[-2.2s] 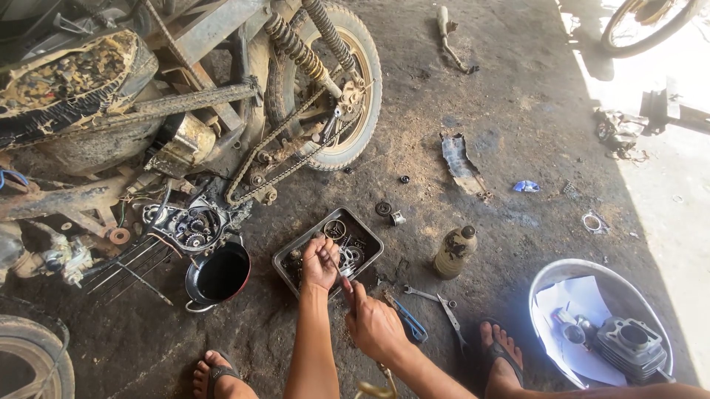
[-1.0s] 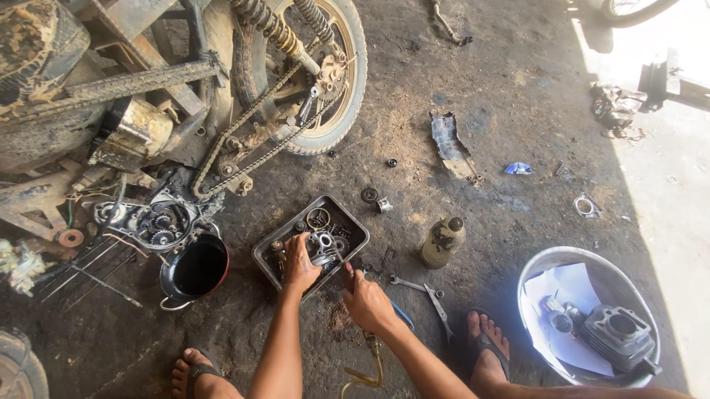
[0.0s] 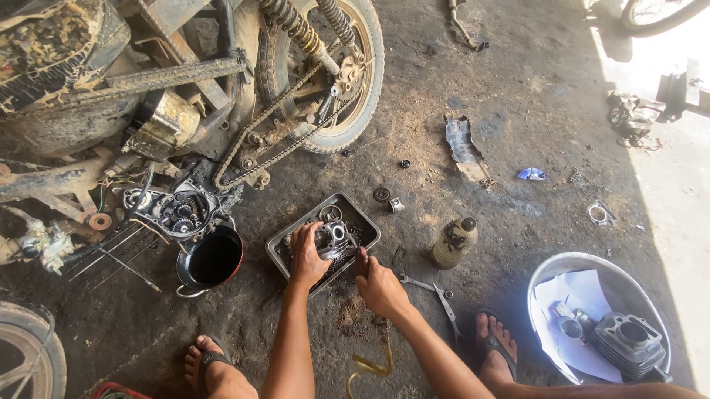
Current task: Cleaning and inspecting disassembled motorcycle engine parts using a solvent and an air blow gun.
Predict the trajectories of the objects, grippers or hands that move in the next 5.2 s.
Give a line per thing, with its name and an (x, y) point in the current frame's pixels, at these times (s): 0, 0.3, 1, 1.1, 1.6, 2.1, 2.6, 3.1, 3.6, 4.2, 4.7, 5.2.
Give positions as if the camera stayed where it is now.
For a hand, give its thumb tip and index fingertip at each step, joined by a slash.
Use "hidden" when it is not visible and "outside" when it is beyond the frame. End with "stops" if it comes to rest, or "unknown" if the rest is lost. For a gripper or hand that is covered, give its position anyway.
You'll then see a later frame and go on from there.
finned metal cylinder head: (333, 238) (333, 239) (343, 237) (345, 237) (342, 236) (319, 234) (325, 238) (316, 240) (313, 247) (300, 246) (298, 245) (300, 254)
red air blow gun: (363, 263) (356, 269) (353, 271) (353, 270) (355, 262) (356, 268) (354, 264) (355, 260) (351, 263) (335, 279) (345, 266) (341, 276)
left hand: (332, 254)/(321, 222) (330, 255)/(320, 222) (345, 251)/(328, 222) (348, 252)/(331, 223) (343, 253)/(328, 223) (322, 251)/(300, 225) (328, 256)/(306, 229) (321, 258)/(297, 233) (312, 258)/(291, 236) (296, 254)/(275, 237) (290, 255)/(276, 240) (287, 260)/(287, 252)
right hand: (361, 277)/(371, 268) (356, 282)/(366, 276) (350, 287)/(357, 279) (351, 286)/(359, 278) (351, 281)/(360, 271) (354, 284)/(362, 275) (348, 281)/(358, 269) (350, 278)/(359, 268) (348, 277)/(358, 267) (334, 297)/(343, 290) (343, 284)/(349, 276) (343, 289)/(353, 279)

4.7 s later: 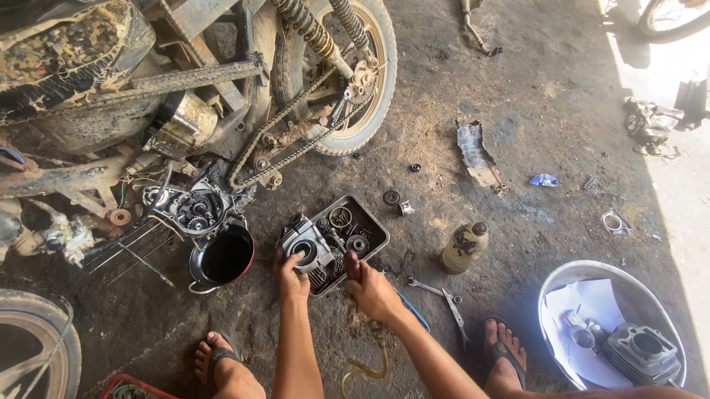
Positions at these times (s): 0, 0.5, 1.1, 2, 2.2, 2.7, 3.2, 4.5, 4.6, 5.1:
finned metal cylinder head: (306, 246) (308, 255) (294, 238) (312, 252) (314, 251) (312, 255) (296, 268) (291, 258) (291, 259) (291, 250)
red air blow gun: (353, 267) (349, 277) (352, 277) (348, 271) (343, 276) (343, 277) (356, 270) (340, 285) stops
left hand: (298, 255)/(285, 241) (295, 260)/(295, 252) (281, 251)/(279, 240) (291, 261)/(295, 244) (293, 262)/(298, 246) (291, 262)/(298, 246) (281, 260)/(303, 245) (268, 267)/(271, 254) stops
right hand: (350, 286)/(357, 278) (350, 290)/(360, 281) (353, 293)/(362, 281) (345, 292)/(353, 284) (345, 291)/(353, 283) (349, 291)/(355, 284) (358, 287)/(364, 281) (341, 303)/(351, 297) (339, 304)/(350, 296) (344, 300)/(353, 292)

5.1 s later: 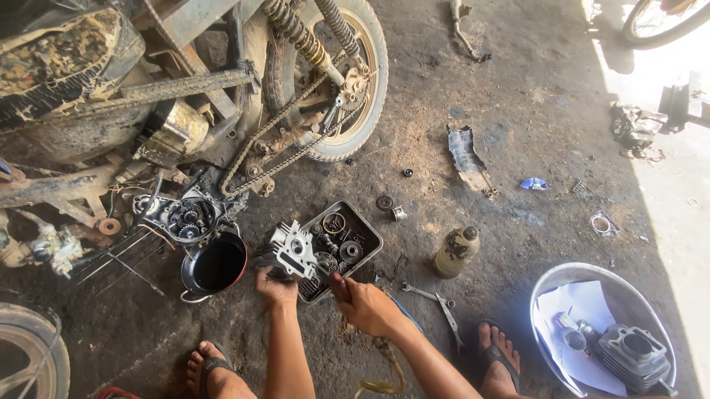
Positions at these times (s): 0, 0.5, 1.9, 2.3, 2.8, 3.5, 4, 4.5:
red air blow gun: (338, 287) (343, 288) (336, 294) (344, 289) (342, 285) (327, 302) (336, 291) (335, 279)
left hand: (269, 264)/(270, 251) (271, 259)/(274, 248) (279, 262)/(294, 247) (285, 260)/(301, 248) (283, 259)/(293, 253) (272, 264)/(282, 260) (272, 266)/(291, 253) (278, 261)/(297, 250)
right hand: (343, 301)/(352, 292) (345, 295)/(355, 288) (340, 310)/(347, 299) (343, 304)/(353, 293) (344, 299)/(354, 288) (330, 319)/(337, 307) (339, 302)/(348, 293) (336, 293)/(345, 283)

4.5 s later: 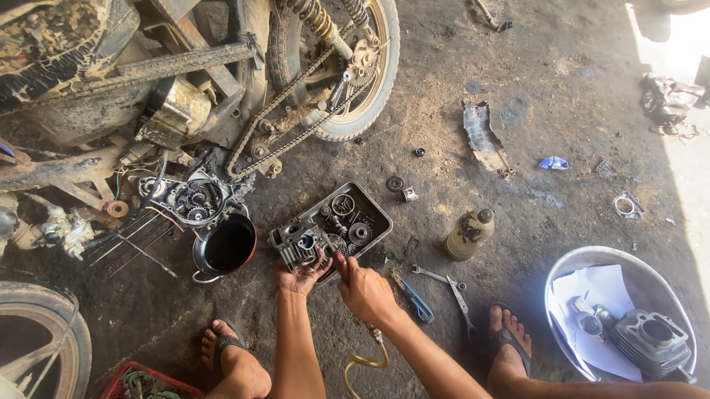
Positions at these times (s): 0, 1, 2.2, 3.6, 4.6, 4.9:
finned metal cylinder head: (298, 245) (290, 243) (302, 238) (324, 240) (337, 242) (338, 239)
red air blow gun: (343, 268) (349, 273) (341, 280) (355, 265) (362, 250) (359, 255)
left hand: (287, 249)/(306, 239) (284, 242)/(303, 233) (299, 245)/(299, 244) (317, 253)/(305, 228) (334, 253)/(328, 229) (335, 251)/(326, 229)
right hand: (344, 283)/(353, 273) (347, 288)/(356, 281) (341, 299)/(348, 287) (354, 282)/(364, 275) (359, 266)/(370, 257) (359, 268)/(368, 261)

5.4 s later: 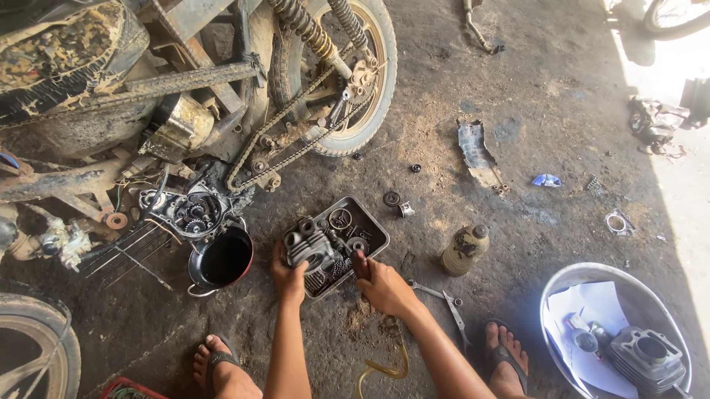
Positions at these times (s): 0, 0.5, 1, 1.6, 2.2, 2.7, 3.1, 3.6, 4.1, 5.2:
finned metal cylinder head: (309, 246) (288, 256) (290, 270) (294, 271) (280, 261) (306, 254) (315, 253) (283, 252) (287, 246) (305, 229)
red air blow gun: (361, 266) (356, 268) (352, 338) (367, 342) (336, 290) (346, 280) (353, 281) (347, 290) (369, 311) (652, 344)
left hand: (307, 261)/(289, 235) (277, 276)/(279, 257) (283, 260)/(311, 243) (287, 261)/(310, 244) (273, 269)/(278, 249) (299, 264)/(312, 245) (305, 264)/(319, 248) (276, 258)/(289, 247) (280, 251)/(291, 242) (300, 239)/(305, 224)
right hand: (359, 280)/(369, 273) (353, 283)/(363, 276) (349, 352)/(360, 341) (363, 358)/(371, 350) (335, 302)/(343, 296) (342, 296)/(353, 292) (348, 295)/(358, 288) (341, 307)/(351, 303) (354, 327)/(365, 318) (613, 338)/(614, 350)

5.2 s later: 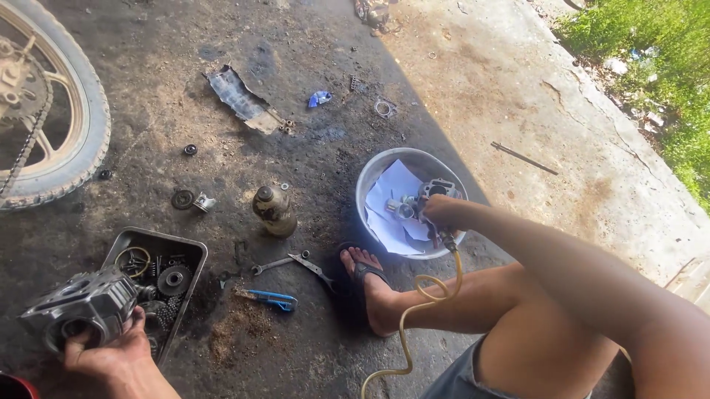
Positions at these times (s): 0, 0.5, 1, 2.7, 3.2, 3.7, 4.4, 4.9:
finned metal cylinder head: (82, 310) (85, 315) (123, 303) (485, 220) hidden hidden hidden hidden
red air blow gun: (435, 217) (429, 193) (328, 273) (286, 383) stops
rectangular metal tray of engine parts: (146, 292) (146, 292) (146, 292) (146, 292) (146, 292) (150, 302) (164, 321) (163, 324)
left hand: (77, 329)/(81, 303) (81, 332)/(85, 307) (112, 324)/(118, 302) unknown
right hand: (424, 217)/(428, 225) (422, 189)/(431, 196) (340, 289)/(343, 270) (475, 240)/(519, 191) unknown

